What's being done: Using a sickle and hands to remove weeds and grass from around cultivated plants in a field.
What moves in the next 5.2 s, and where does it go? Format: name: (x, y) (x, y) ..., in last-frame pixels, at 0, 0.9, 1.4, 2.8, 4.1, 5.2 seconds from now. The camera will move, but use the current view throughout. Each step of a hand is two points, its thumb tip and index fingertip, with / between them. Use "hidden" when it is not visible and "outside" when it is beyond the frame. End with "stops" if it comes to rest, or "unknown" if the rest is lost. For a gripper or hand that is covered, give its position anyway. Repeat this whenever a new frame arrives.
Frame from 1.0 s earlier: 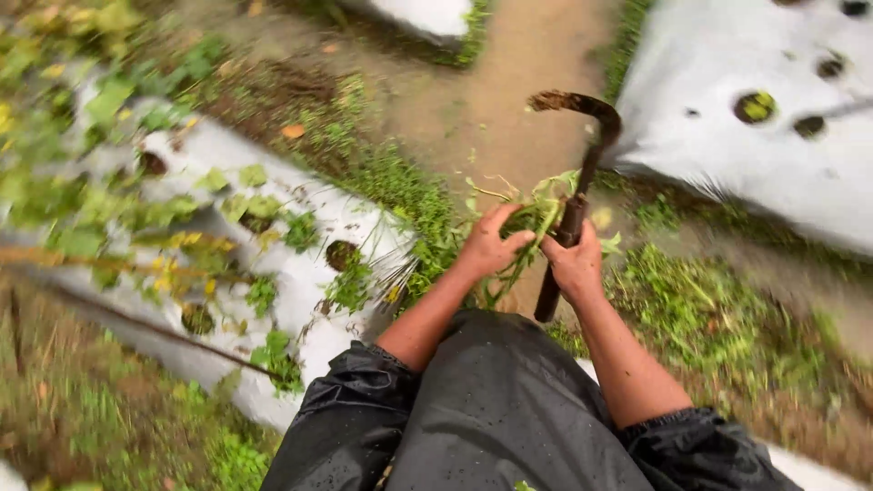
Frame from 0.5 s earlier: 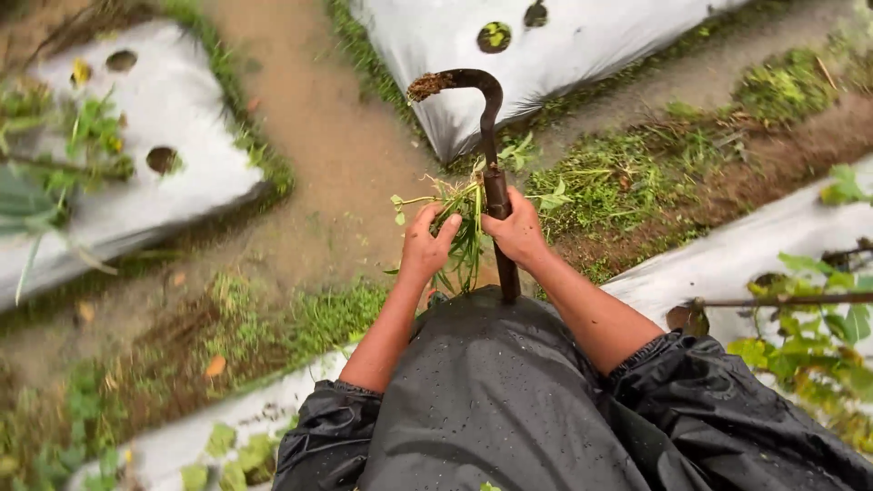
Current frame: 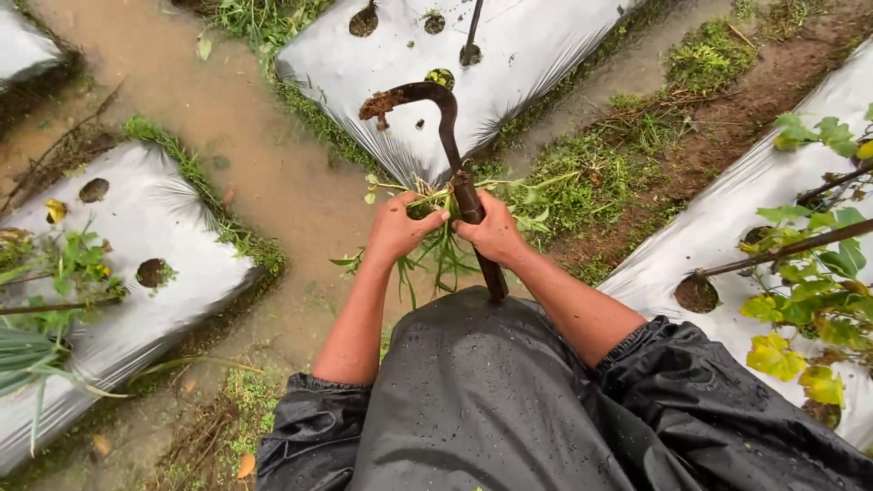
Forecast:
curved sickle with dark wooden handle: (461, 180) (311, 90) (218, 99) outside outside outside
bunch of pulled green weeds: (439, 215) (303, 134) (226, 136) (38, 30) outside outside
left hand: (440, 214)/(421, 210) (311, 138)/(303, 148) (224, 141)/(212, 153) (41, 49)/(29, 59) outside outside
right hand: (452, 225)/(464, 211) (309, 132)/(316, 123) (229, 135)/(236, 121) (56, 3)/outside outside outside

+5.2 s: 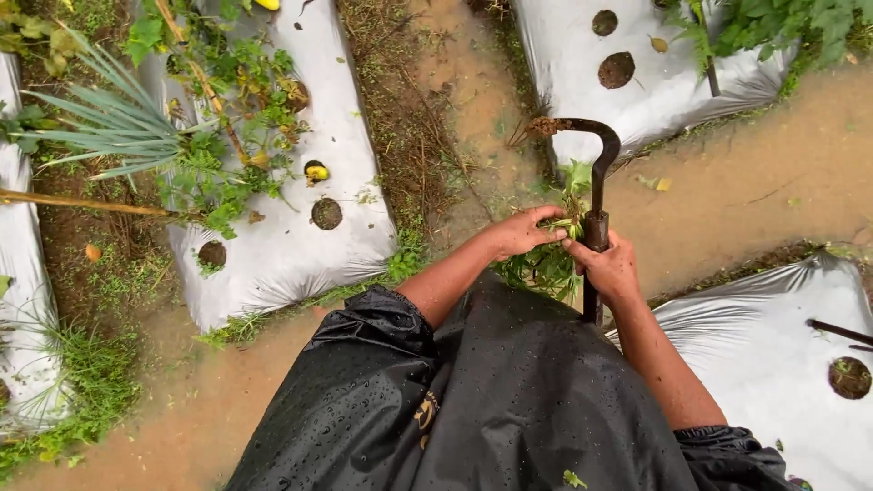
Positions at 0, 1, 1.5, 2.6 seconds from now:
curved sickle with dark wooden handle: (596, 215) outside outside (850, 58)
bunch of pulled green weeds: (559, 240) (796, 141) outside (827, 55)
left hand: (563, 234)/(566, 218) (741, 100)/(751, 92) (786, 73)/(780, 73) (747, 34)/(761, 9)
right hand: (560, 238)/(577, 248) (838, 128)/(836, 146) outside (846, 68)/(847, 75)

